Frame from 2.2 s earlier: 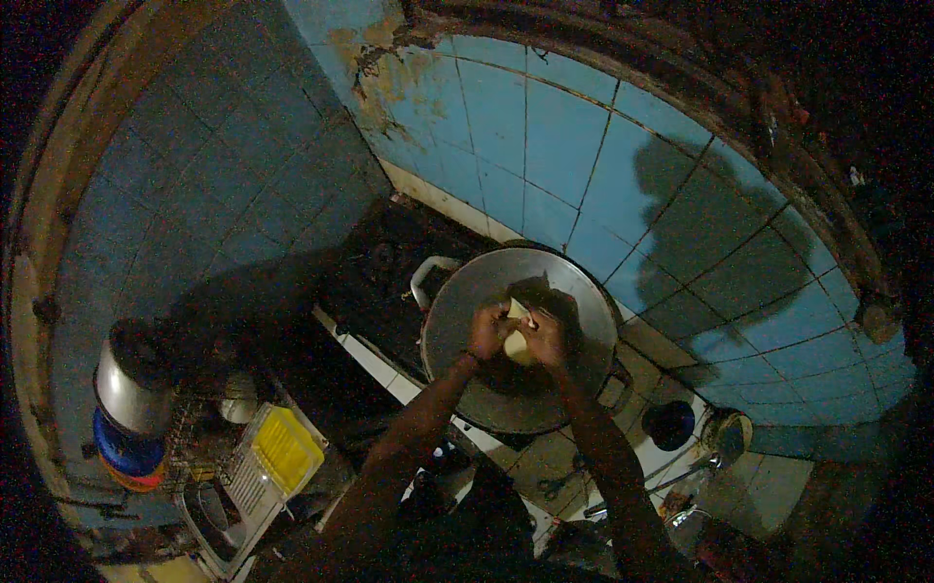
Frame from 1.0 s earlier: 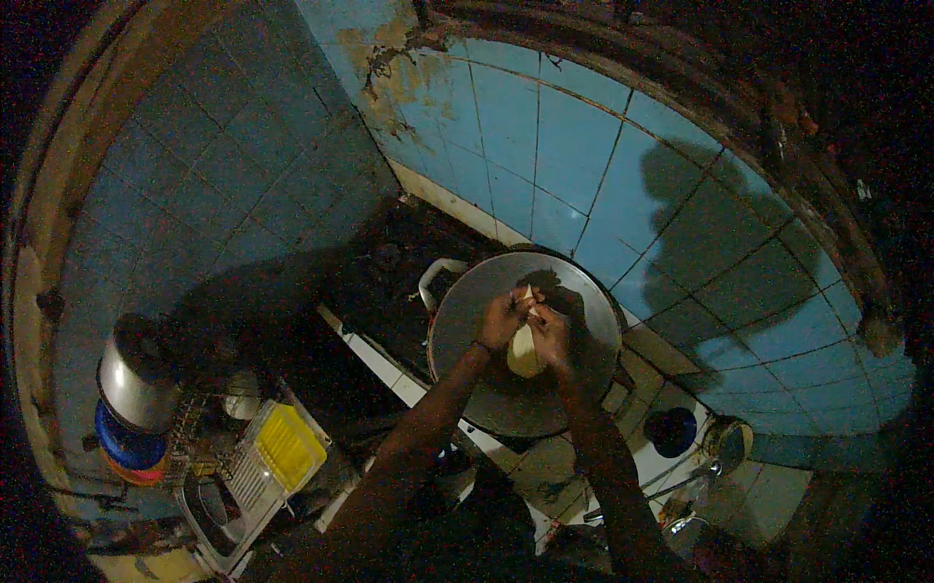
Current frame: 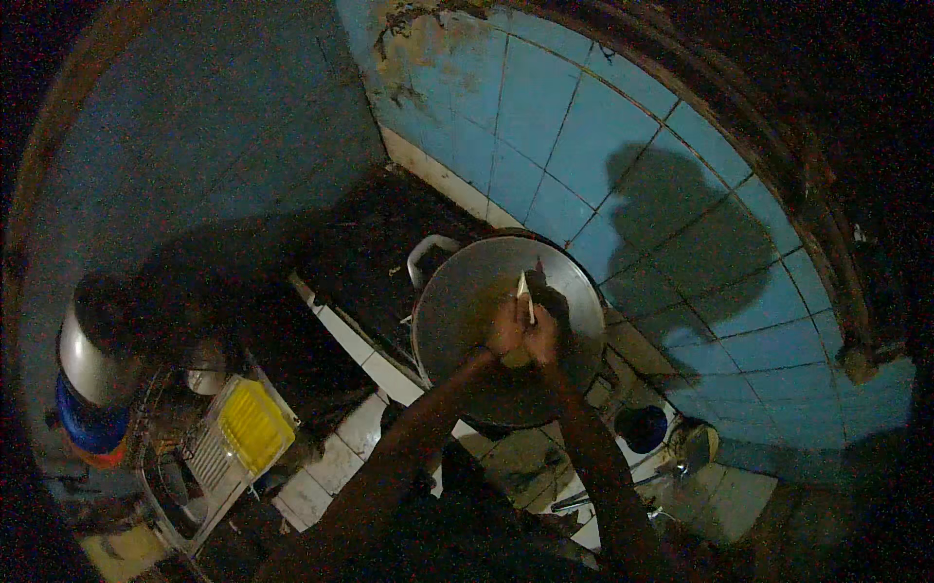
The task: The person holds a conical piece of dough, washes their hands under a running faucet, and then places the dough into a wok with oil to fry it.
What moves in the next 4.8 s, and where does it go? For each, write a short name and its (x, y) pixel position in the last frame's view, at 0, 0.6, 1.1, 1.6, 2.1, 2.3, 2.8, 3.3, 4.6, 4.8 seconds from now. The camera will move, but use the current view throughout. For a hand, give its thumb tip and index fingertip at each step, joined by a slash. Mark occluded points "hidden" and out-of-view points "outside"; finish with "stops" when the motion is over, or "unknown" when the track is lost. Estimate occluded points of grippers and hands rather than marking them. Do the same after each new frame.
left hand: (523, 297)/(521, 303) (524, 306)/(522, 300) (513, 334)/(511, 321) (518, 314)/(511, 312) (523, 301)/(519, 298) (522, 327)/(521, 317) (524, 331)/(516, 312) (521, 322)/(517, 306) (524, 310)/(518, 300) (521, 311)/(518, 304)
right hand: (518, 313)/(526, 311) (514, 331)/(518, 322) (507, 333)/(517, 323) (511, 332)/(519, 324) (515, 325)/(526, 322) (522, 321)/(530, 322) (522, 303)/(526, 308) (526, 301)/(529, 312) stops

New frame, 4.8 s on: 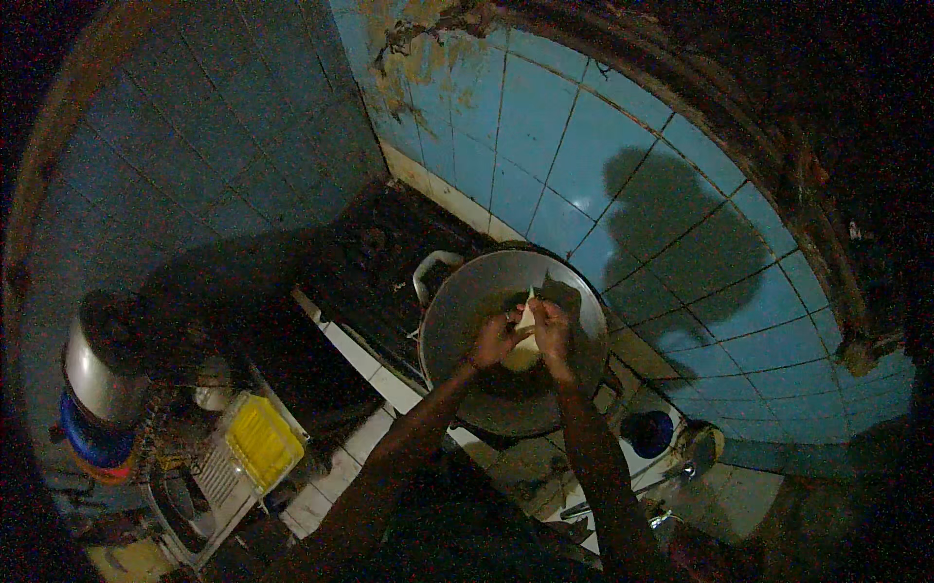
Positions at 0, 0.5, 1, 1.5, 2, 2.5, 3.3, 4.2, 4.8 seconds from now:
cone-shaped plastic bag of pale yellow dough: (525, 335) (517, 336) (512, 325) (511, 335) (514, 317) (523, 332) (533, 317) (532, 303) (526, 284)
left hand: (526, 322)/(522, 315) (519, 310)/(512, 320) (527, 342)/(514, 323) (514, 322)/(504, 330) (507, 298)/(504, 296) (508, 356)/(515, 329) (558, 308)/(535, 274) (552, 325)/(543, 299) (560, 316)/(544, 296)
right hand: (530, 306)/(525, 305) (514, 351)/(519, 329) (516, 351)/(521, 334) (533, 328)/(531, 326) (563, 337)/(548, 333) (556, 305)/(539, 294) (547, 288)/(553, 281) (515, 337)/(520, 321) (519, 338)/(526, 321)

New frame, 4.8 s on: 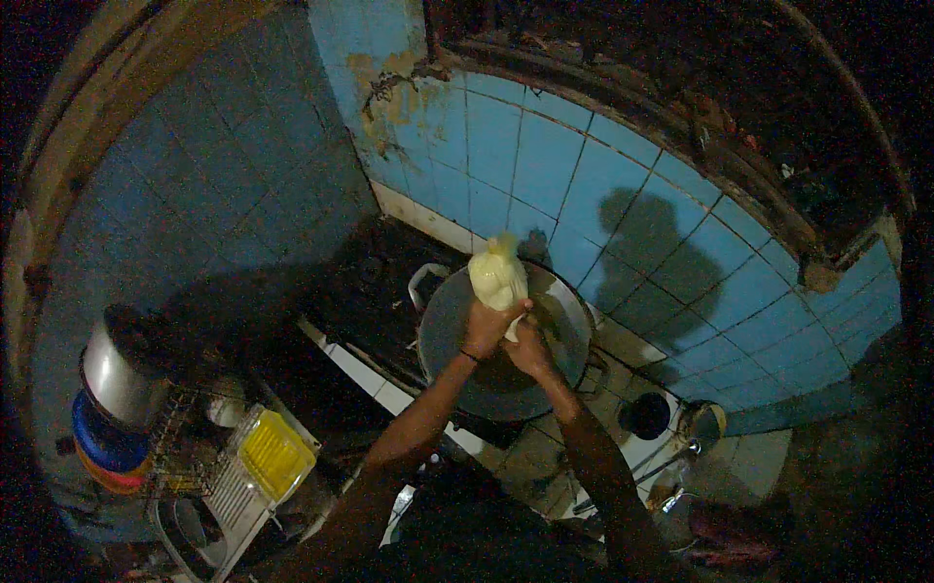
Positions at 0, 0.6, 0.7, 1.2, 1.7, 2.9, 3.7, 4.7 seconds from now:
cone-shaped plastic bag of pale yellow dough: (499, 286) (497, 289) (497, 289) (502, 288) (506, 291) (522, 314) (519, 300) (511, 326)
left hand: (530, 306)/(514, 292) (519, 296)/(506, 281) (521, 297)/(510, 284) (511, 283)/(495, 257) (513, 277)/(493, 252) (515, 285)/(514, 274) (535, 325)/(523, 300) (496, 321)/(517, 320)
right hand: (503, 339)/(507, 323) (504, 335)/(504, 329) (506, 333)/(507, 331) (509, 327)/(510, 326) (505, 317)/(506, 313) (526, 291)/(515, 285) (520, 287)/(526, 277) (521, 345)/(532, 351)

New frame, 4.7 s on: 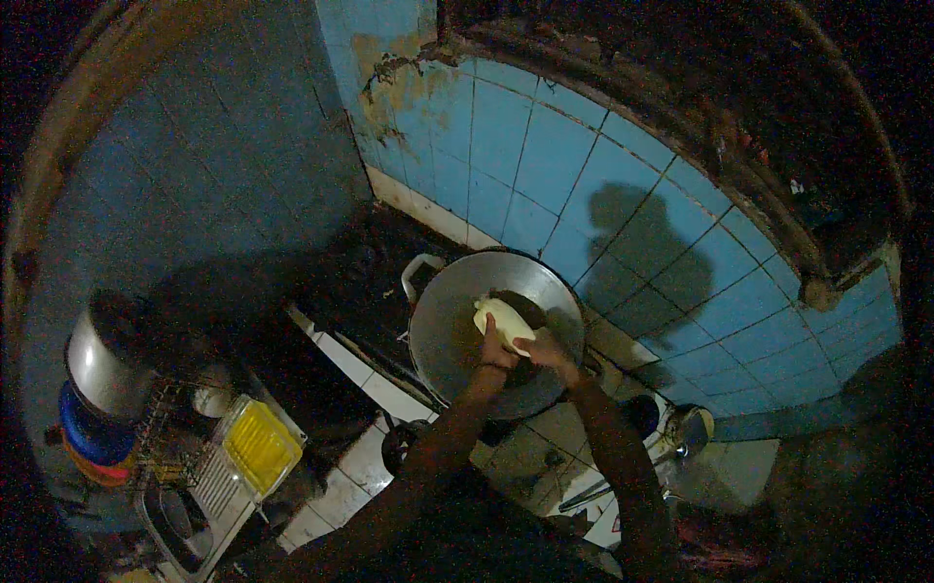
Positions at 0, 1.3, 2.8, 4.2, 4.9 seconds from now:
cone-shaped plastic bag of pale yellow dough: (505, 321) (501, 337) (503, 332) (502, 340) (511, 332)
left hand: (490, 315)/(511, 315) (527, 332)/(546, 336) (536, 328)/(549, 329) (537, 357)/(541, 353) (488, 315)/(503, 312)
right hand: (515, 340)/(525, 347) (536, 353)/(545, 356) (546, 346)/(549, 340) (501, 346)/(509, 341) (514, 343)/(523, 329)

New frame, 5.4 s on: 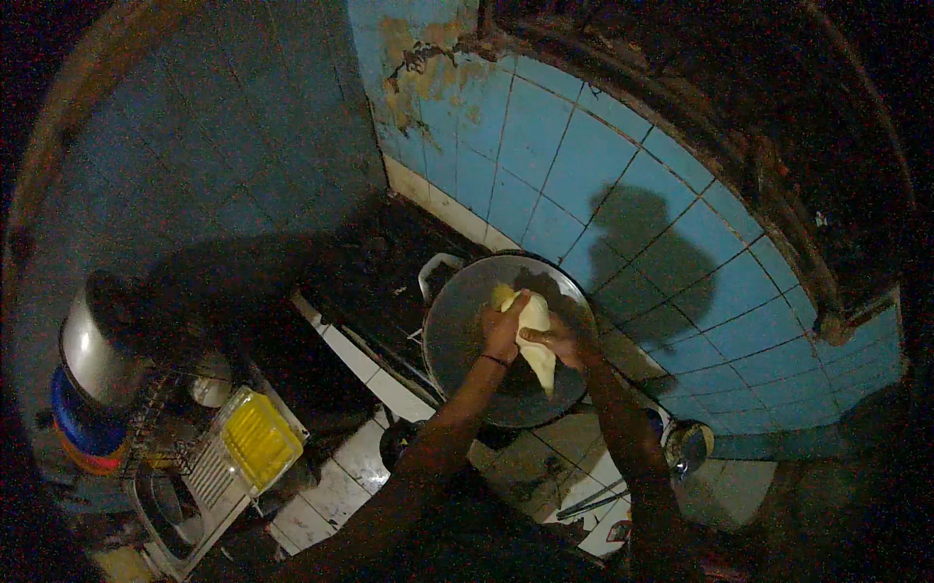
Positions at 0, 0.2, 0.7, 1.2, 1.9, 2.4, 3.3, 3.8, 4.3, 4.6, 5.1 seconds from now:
cone-shaped plastic bag of pale yellow dough: (533, 331) (529, 323) (519, 314) (513, 321) (530, 318) (522, 315) (525, 303) (528, 296) (531, 286) stops
left hand: (525, 295)/(524, 296) (534, 291)/(526, 286) (532, 293)/(525, 286) (524, 286)/(515, 276) (535, 289)/(528, 283) (515, 277)/(518, 282) (525, 290)/(519, 288) (538, 312)/(529, 297) (526, 292)/(522, 298) (531, 313)/(523, 294) (526, 303)/(525, 302)
right hand: (523, 334)/(521, 316) (520, 321)/(525, 303) (511, 315)/(528, 280) (516, 296)/(529, 282) (562, 269)/(553, 278) (540, 291)/(535, 286) (540, 300)/(535, 289) (546, 285)/(544, 278) (530, 298)/(529, 292) (540, 292)/(533, 289) (532, 295)/(534, 286)

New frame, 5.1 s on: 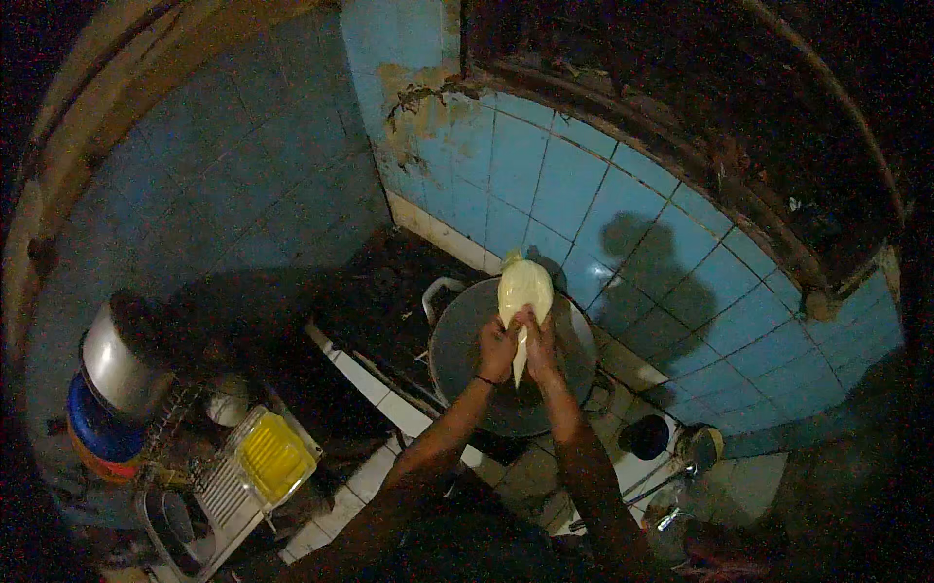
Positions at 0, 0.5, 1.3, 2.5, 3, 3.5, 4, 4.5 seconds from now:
cone-shaped plastic bag of pale yellow dough: (522, 302) (515, 335) (518, 324) (514, 327) (526, 325) (512, 322) (517, 321) (516, 330)
left hand: (520, 318)/(520, 317) (496, 319)/(519, 319) (523, 323)/(514, 304) (509, 312)/(515, 307) (527, 325)/(516, 300) (511, 308)/(504, 298) (518, 318)/(504, 296) (512, 313)/(506, 302)
right hand: (525, 309)/(528, 302) (514, 343)/(517, 342) (526, 340)/(525, 338) (511, 362)/(532, 329) (516, 353)/(530, 334) (517, 354)/(520, 349) (527, 343)/(524, 339) (514, 341)/(513, 333)

